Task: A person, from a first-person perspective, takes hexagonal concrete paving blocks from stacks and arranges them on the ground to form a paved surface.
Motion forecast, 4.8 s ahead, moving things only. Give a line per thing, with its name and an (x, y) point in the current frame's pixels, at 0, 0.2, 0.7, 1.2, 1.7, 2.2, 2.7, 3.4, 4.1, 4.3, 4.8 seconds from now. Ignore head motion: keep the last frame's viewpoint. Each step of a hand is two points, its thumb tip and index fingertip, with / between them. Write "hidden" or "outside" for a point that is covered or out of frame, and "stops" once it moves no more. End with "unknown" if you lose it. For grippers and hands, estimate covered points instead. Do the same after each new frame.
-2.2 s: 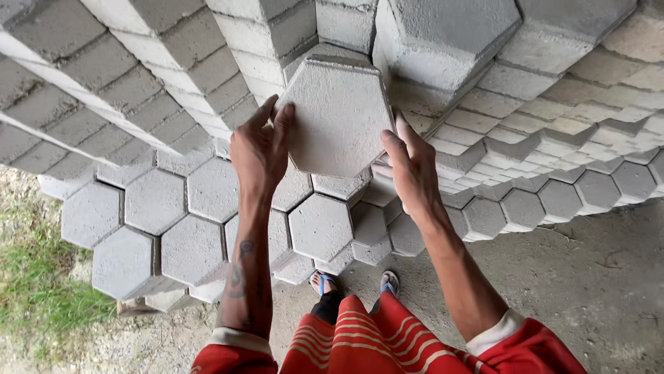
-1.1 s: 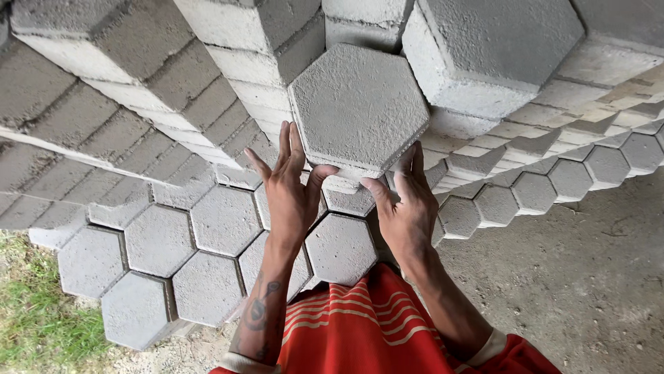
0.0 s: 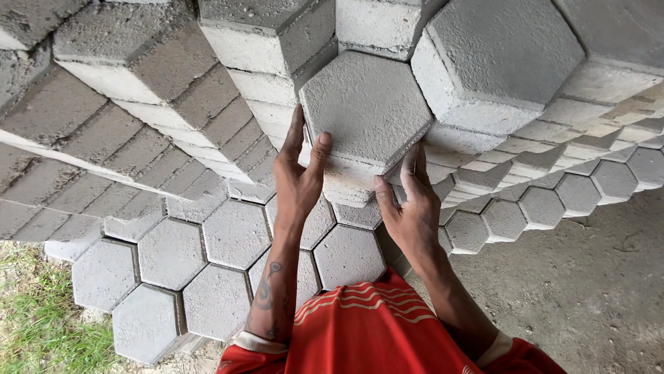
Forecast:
hexagonal concrete paving block: (365, 108) (367, 112) (358, 121) (354, 119) (358, 131) (359, 136) (371, 117) (364, 106) (365, 104) (368, 105) (370, 116)
left hand: (330, 135)/(299, 103) (332, 132)/(299, 103) (308, 139)/(297, 117) (314, 168)/(294, 135) (314, 180)/(295, 142) (318, 185)/(287, 138) (353, 179)/(307, 129) (346, 164)/(302, 114) (366, 173)/(303, 120) (367, 175)/(307, 129) (369, 208)/(346, 175)
right hand: (377, 180)/(408, 148) (400, 181)/(416, 146) (323, 232)/(372, 173) (390, 174)/(419, 136) (416, 184)/(436, 145) (406, 204)/(415, 172) (387, 194)/(424, 158) (387, 178)/(410, 143) (394, 178)/(408, 145) (390, 178)/(406, 142) (408, 197)/(410, 163)

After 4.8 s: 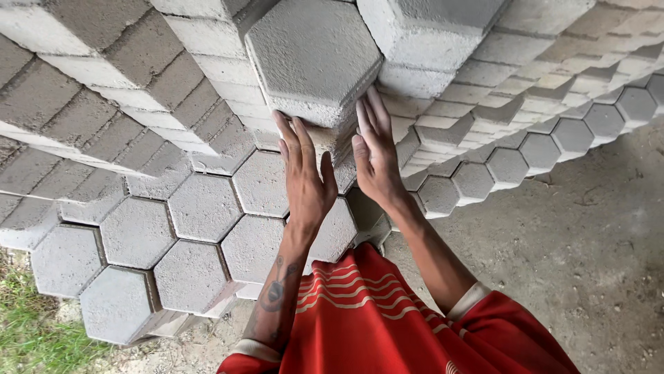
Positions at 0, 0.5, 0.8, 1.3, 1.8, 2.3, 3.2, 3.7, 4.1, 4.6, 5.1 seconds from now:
hexagonal concrete paving block: (363, 211) (363, 211) (363, 211) (363, 211) (363, 211) (363, 211) (365, 231) (366, 230) (369, 235) (383, 248) (413, 263)
left hand: (326, 155)/(297, 118) (319, 156)/(298, 114) (326, 187)/(316, 151) (401, 258)/(399, 244) (403, 280)/(400, 275) (364, 258)/(368, 258) (348, 267)/(354, 266) (355, 251)/(359, 253) (366, 257)/(351, 255) (366, 274)/(363, 268) (387, 289)/(369, 280)
right hand: (359, 135)/(357, 98) (345, 138)/(345, 99) (380, 163)/(379, 126) (428, 238)/(417, 233) (408, 234)/(410, 228) (380, 211)/(379, 210) (390, 265)/(375, 264) (375, 219)/(378, 215) (376, 226)/(381, 222) (409, 235)/(406, 241) (452, 239)/(431, 229)

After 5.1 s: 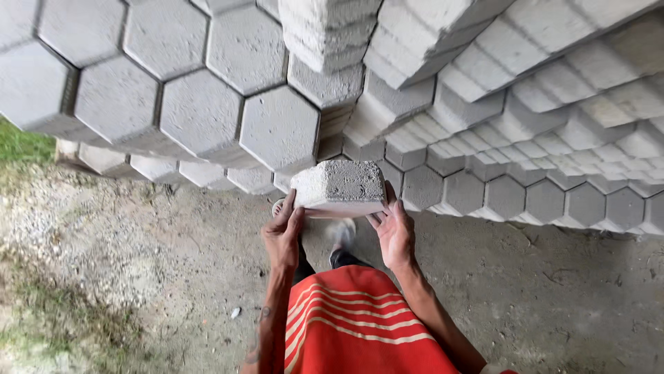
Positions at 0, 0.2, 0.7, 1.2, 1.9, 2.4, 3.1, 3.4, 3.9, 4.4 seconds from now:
hexagonal concrete paving block: (339, 189) (332, 147) outside outside outside outside hidden hidden hidden hidden
hexagonal concrete paving block: (279, 128) (279, 128) (279, 128) (279, 128) (279, 128) (279, 128) (279, 128) (274, 128) (270, 140) (285, 154)
left hand: (303, 210)/(291, 193) (278, 159)/(267, 137) outside outside outside outside (245, 123)/(248, 114) (228, 121)/(235, 115) (224, 105)/(237, 102) (278, 119)/(282, 116)
right hand: (401, 204)/(389, 187) (409, 173)/(393, 144) outside outside outside outside (305, 142)/(323, 142) (299, 134)/(316, 144) (292, 162)/(310, 167) (301, 173)/(310, 179)

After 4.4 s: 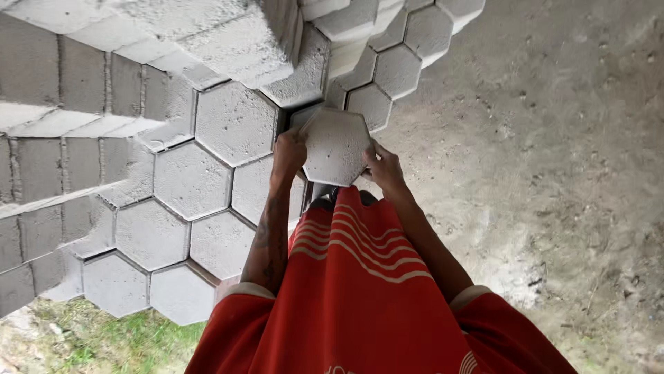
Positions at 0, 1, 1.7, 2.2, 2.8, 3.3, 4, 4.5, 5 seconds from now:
hexagonal concrete paving block: (336, 146) (321, 146) (188, 124) (194, 99) (191, 97) (181, 88) stops
hexagonal concrete paving block: (301, 117) (301, 117) (301, 117) (301, 117) (301, 117) (301, 117) (332, 150) (332, 147) (349, 146)
left hand: (306, 135)/(301, 129) (289, 132)/(281, 128) (142, 134)/(146, 133) (161, 131)/(173, 135) (160, 129)/(166, 127) (216, 166)/(217, 166) (307, 135)/(307, 133) (304, 134)/(300, 133) (331, 135)/(311, 128)
right hand: (367, 145)/(371, 139) (340, 153)/(358, 142) (195, 116)/(218, 101) (226, 104)/(237, 98) (220, 98)/(234, 95) (283, 113)/(287, 107) (360, 156)/(362, 144) (362, 151)/(366, 143) (383, 155)/(391, 145)

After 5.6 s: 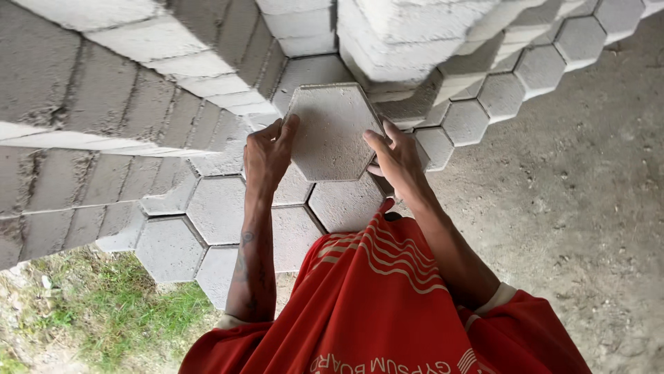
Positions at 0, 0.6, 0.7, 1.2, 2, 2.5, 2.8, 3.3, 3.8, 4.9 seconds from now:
hexagonal concrete paving block: (333, 132) (317, 108) (315, 97) (307, 79) (314, 93) stops
hexagonal concrete paving block: hidden (401, 146) (401, 146) (401, 146) (401, 146) (414, 167) (410, 175) (423, 176) (477, 170) (303, 92)
left hand: (295, 119)/(281, 124) (279, 128)/(285, 131) (279, 119)/(281, 119) (270, 100)/(266, 96) (363, 167)/(362, 156) (433, 172)/(423, 168) (397, 158)/(388, 147) (414, 158)/(402, 153) (455, 150)/(445, 141) (279, 129)/(240, 99)
right hand: (366, 130)/(385, 119) (352, 123)/(360, 126) (348, 108)/(360, 113) (345, 93)/(355, 98) (426, 146)/(440, 137) (426, 173)/(436, 161) (437, 184)/(440, 178) (442, 189)/(446, 182) (509, 194)/(518, 181) (347, 135)/(371, 101)

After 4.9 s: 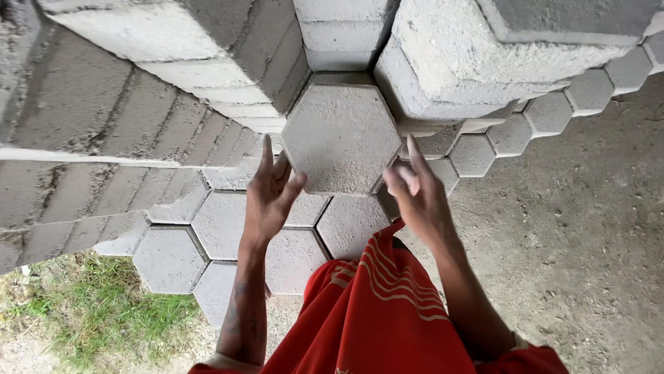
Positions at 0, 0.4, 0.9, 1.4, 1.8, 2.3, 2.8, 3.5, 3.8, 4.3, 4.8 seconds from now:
hexagonal concrete paving block: (341, 138) (345, 115) (338, 97) (341, 129) (341, 129) (340, 115) (336, 144) (341, 154) (339, 148) (339, 113) (339, 115)
left hand: (315, 174)/(274, 133) (338, 179)/(288, 136) (331, 160)/(281, 120) (338, 191)/(294, 162) (320, 198)/(300, 173) (298, 123)/(250, 119) (271, 204)/(287, 183) (322, 221)/(299, 197) (332, 207)/(287, 179) (326, 169)/(284, 136) (326, 176)/(282, 140)
right hand: (381, 185)/(403, 150) (368, 184)/(401, 146) (361, 168)/(380, 134) (392, 198)/(409, 158) (388, 225)/(396, 193) (366, 173)/(392, 132) (397, 163)/(410, 131) (372, 209)/(402, 161) (355, 208)/(394, 165) (357, 172)/(390, 134) (361, 173)/(391, 136)

